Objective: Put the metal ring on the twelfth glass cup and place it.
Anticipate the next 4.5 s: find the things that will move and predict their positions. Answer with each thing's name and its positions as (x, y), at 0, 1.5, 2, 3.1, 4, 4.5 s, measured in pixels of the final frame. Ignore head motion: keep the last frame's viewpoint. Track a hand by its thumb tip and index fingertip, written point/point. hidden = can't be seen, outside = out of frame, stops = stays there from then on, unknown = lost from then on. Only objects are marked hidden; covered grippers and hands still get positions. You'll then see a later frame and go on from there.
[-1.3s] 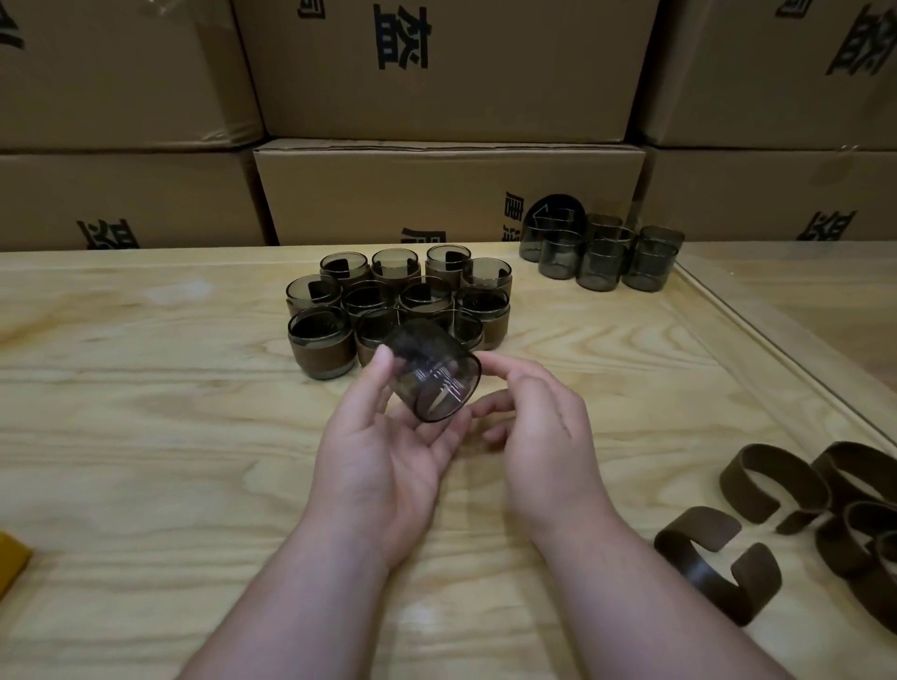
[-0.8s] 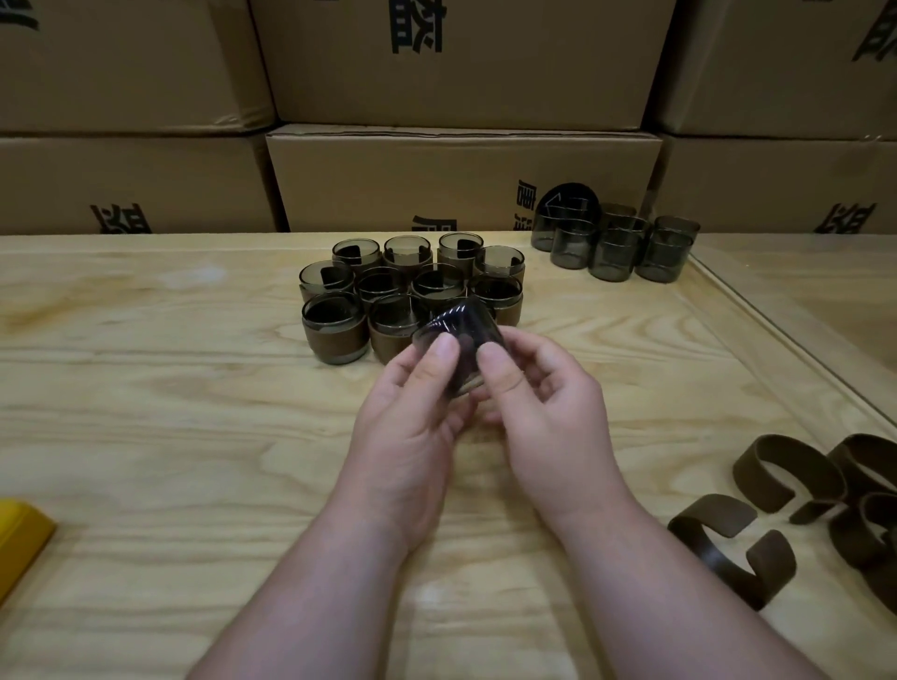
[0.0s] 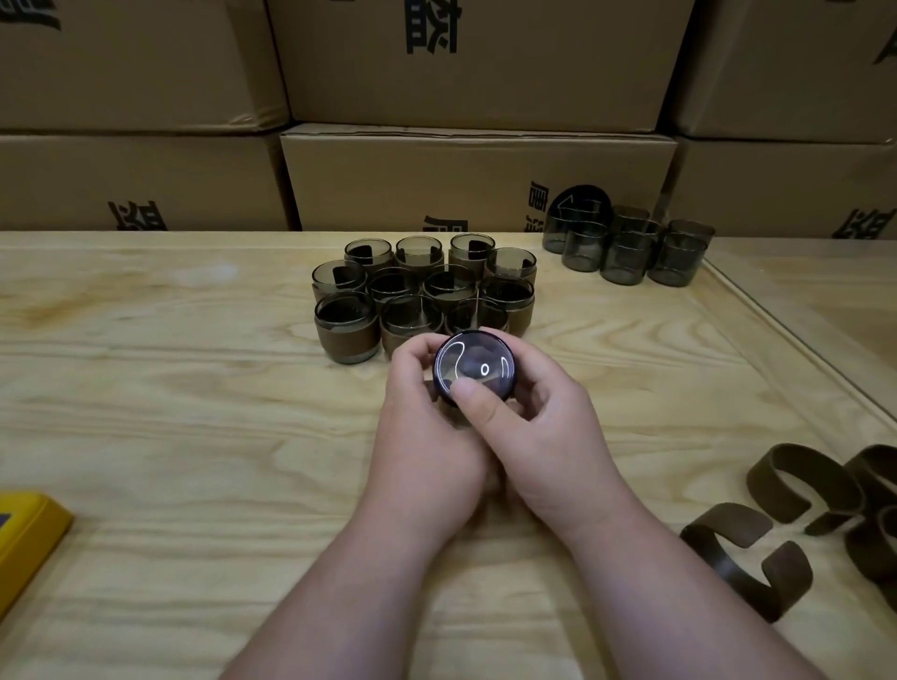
smoky glass cup: (474, 372) (495, 381) (481, 365) (496, 413) (464, 399) (468, 357)
left hand: (525, 409)/(465, 344) (495, 423)/(504, 330) (530, 404)/(460, 315) (526, 435)/(548, 353) (510, 401)/(486, 323) (447, 344)/(504, 336)
right hand: (457, 393)/(471, 338) (467, 374)/(498, 352) (514, 361)/(487, 330) (533, 355)/(514, 366) (487, 378)/(451, 369) (507, 356)/(506, 317)

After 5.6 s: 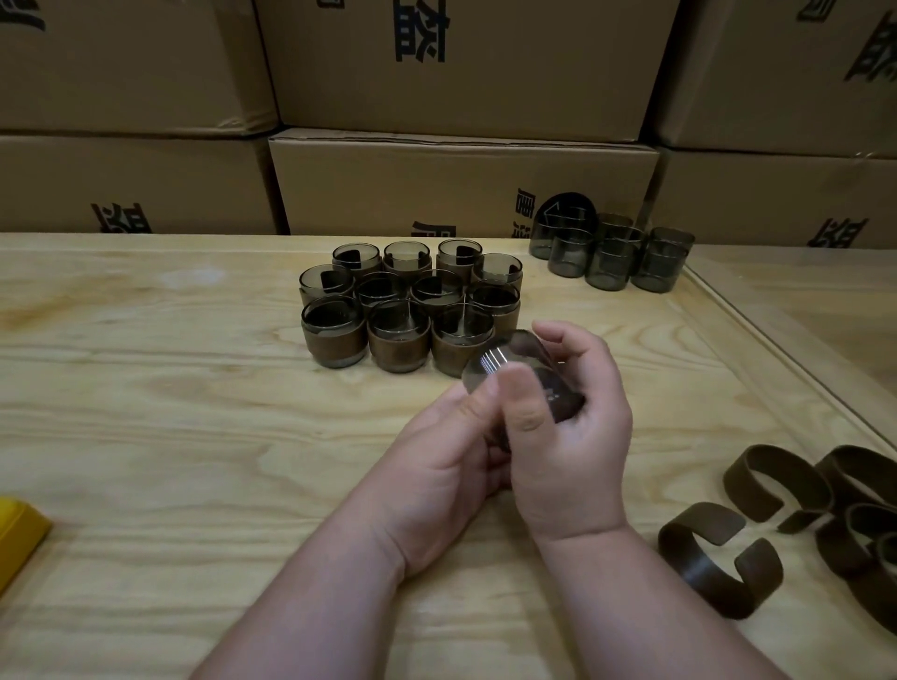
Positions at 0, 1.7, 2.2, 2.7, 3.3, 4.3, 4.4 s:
smoky glass cup: (523, 383) (494, 410) stops
brown open metal ring: (720, 558) (720, 558) (730, 572) (504, 343) (438, 356) (450, 348) (451, 347)
left hand: (511, 380)/(535, 380) (851, 626)/(793, 582) (752, 573)/(794, 565) (504, 373)/(514, 327) (417, 361)/(435, 338) (426, 362)/(444, 335) (429, 361)/(447, 332)

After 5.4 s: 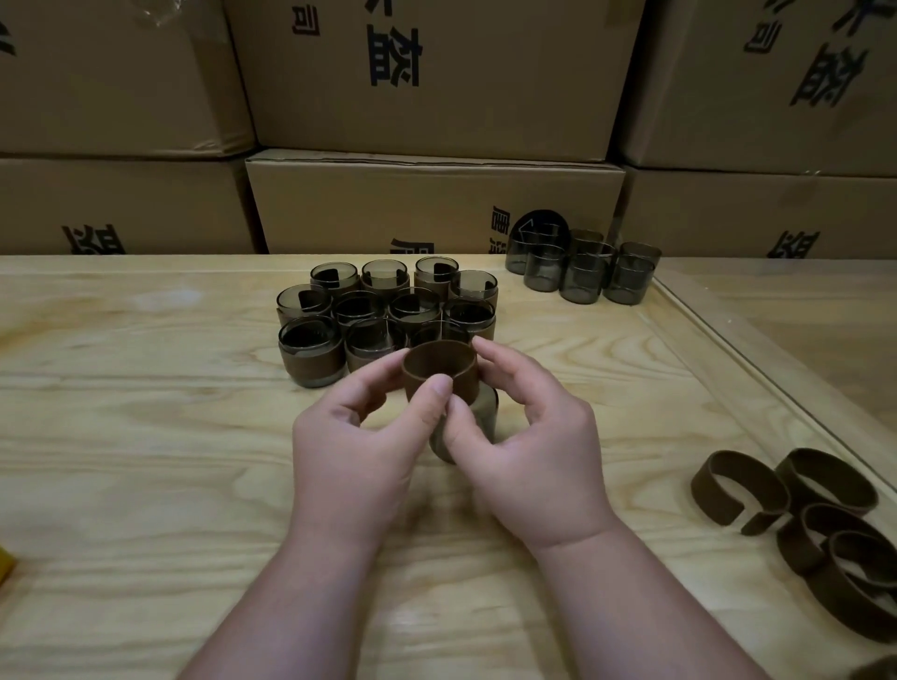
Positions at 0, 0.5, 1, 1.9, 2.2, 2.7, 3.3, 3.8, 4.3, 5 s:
smoky glass cup: (468, 423) (468, 423) (468, 423) (472, 410) (463, 379) (468, 381) (463, 384) (457, 385) (462, 379) (501, 390)
brown open metal ring: (440, 372) (456, 385) (466, 383) (472, 395) (463, 377) (468, 380) (463, 385) (457, 387) (458, 372) (503, 395)
left hand: (439, 385)/(419, 353) (441, 403)/(442, 361) (450, 402)/(447, 355) (493, 447)/(459, 353) (473, 427)/(448, 341) (427, 383)/(443, 352) (426, 386)/(429, 365) (434, 398)/(427, 361) (445, 406)/(430, 347) (434, 400)/(432, 350)
right hand: (452, 399)/(468, 336) (463, 411)/(478, 369) (475, 405)/(485, 383) (505, 391)/(497, 387) (505, 366)/(482, 373) (513, 359)/(484, 376) (506, 360)/(474, 367) (501, 364)/(471, 356) (474, 368)/(474, 350) (478, 389)/(494, 322)

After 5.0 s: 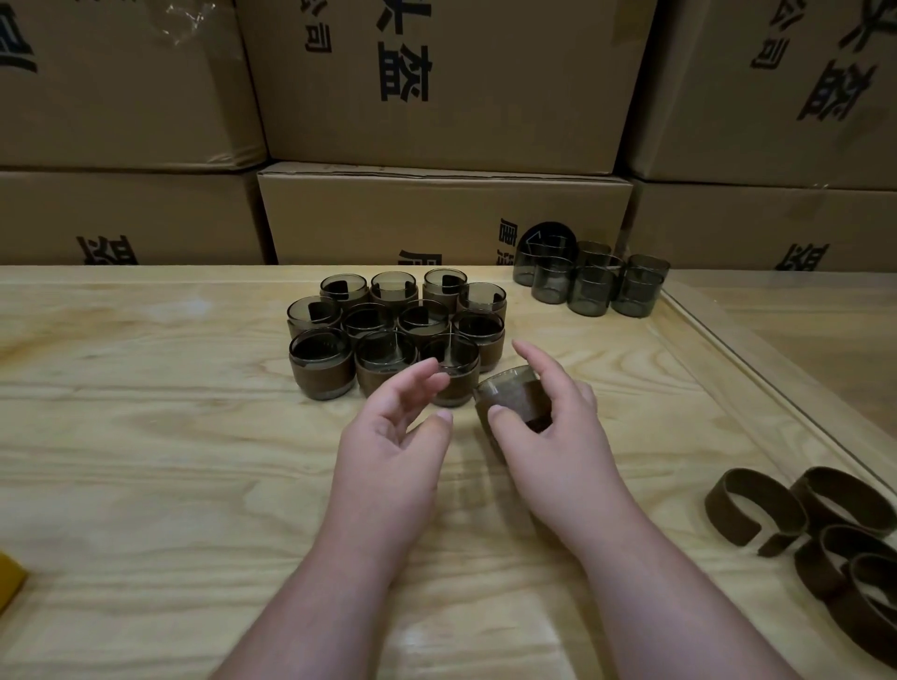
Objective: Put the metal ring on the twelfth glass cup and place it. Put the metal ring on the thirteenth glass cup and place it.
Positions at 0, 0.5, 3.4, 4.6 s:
smoky glass cup: (513, 407) (547, 391) hidden (492, 360)
brown open metal ring: (514, 411) (547, 399) hidden (496, 368)
smoky glass cup: (590, 292) (590, 292) (498, 354) (455, 407)
left hand: (444, 415)/(443, 365) (440, 413)/(450, 375) (536, 379)/(445, 312) (465, 448)/(452, 367)
right hand: (489, 404)/(505, 337) (539, 401)/(592, 360) (511, 404)/(497, 388) (438, 431)/(440, 378)

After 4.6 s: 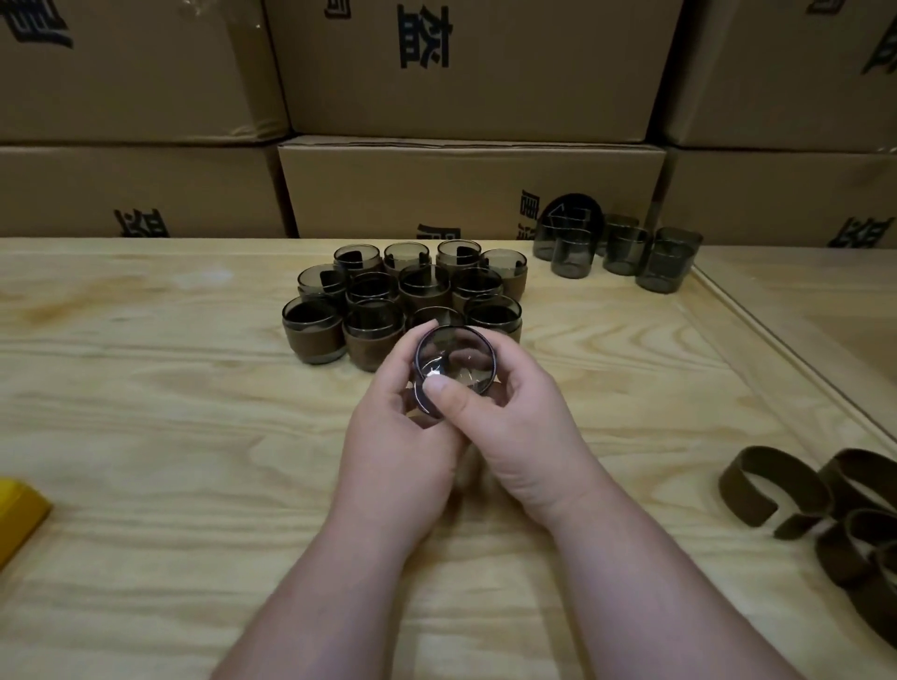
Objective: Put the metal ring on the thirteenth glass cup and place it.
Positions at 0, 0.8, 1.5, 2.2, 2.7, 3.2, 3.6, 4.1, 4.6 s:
smoky glass cup: (454, 370) (457, 378) (432, 363) (447, 356) (457, 385) (460, 383) (422, 366) (418, 360) (457, 390)
left hand: (464, 412)/(452, 329) (501, 416)/(462, 333) (471, 381)/(382, 314) (446, 356)/(415, 336) (390, 328)/(470, 346) (435, 348)/(449, 330) (353, 332)/(429, 335) (349, 330)/(422, 334) (426, 341)/(457, 329)
right hand: (433, 391)/(440, 340) (489, 338)/(468, 347) (459, 366)/(443, 336) (495, 331)/(464, 355) (485, 327)/(464, 364) (471, 329)/(454, 344) (430, 376)/(436, 348) (461, 369)/(438, 353) (460, 342)/(455, 358)

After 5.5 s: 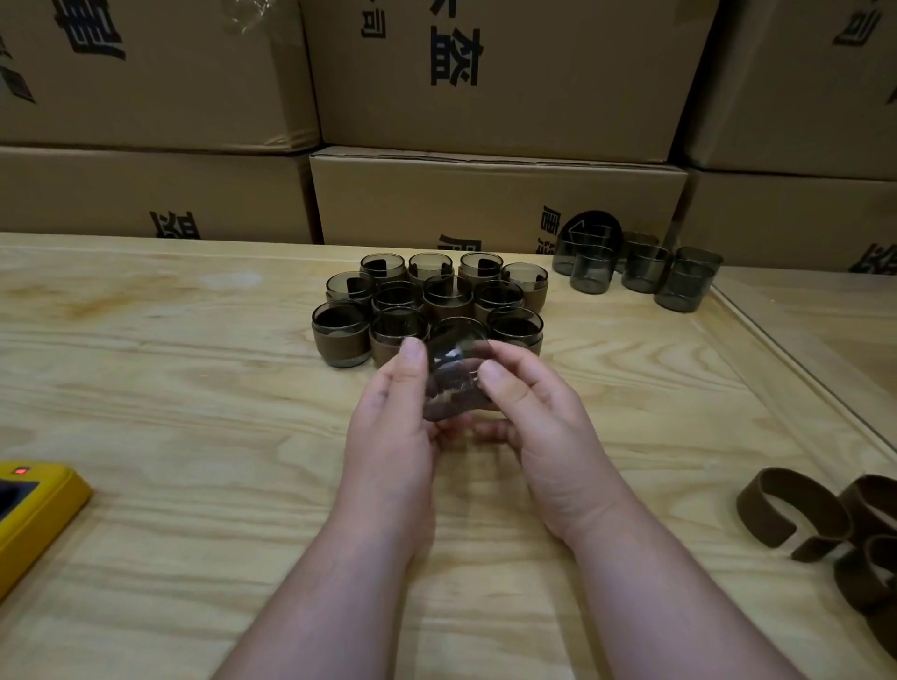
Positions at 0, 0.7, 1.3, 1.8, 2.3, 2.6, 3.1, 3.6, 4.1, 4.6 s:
smoky glass cup: (455, 373) (501, 412) (457, 398) (522, 364) (479, 350) (473, 361) (503, 380) (508, 406) (505, 380) (508, 394)
left hand: (415, 337)/(453, 345) (480, 377)/(489, 363) (419, 352)/(443, 337) (448, 359)/(480, 351) (498, 385)/(489, 347) (509, 401)/(486, 350) (508, 427)/(498, 343) (503, 449)/(520, 350) (556, 426)/(499, 351) (514, 439)/(511, 364)
right hand: (477, 371)/(468, 347) (603, 344)/(543, 381) (437, 405)/(451, 348) (501, 360)/(540, 324) (507, 362)/(497, 345) (478, 378)/(482, 341) (474, 389)/(496, 341) (536, 342)/(526, 365) (550, 349)/(522, 343) (463, 376)/(497, 354)

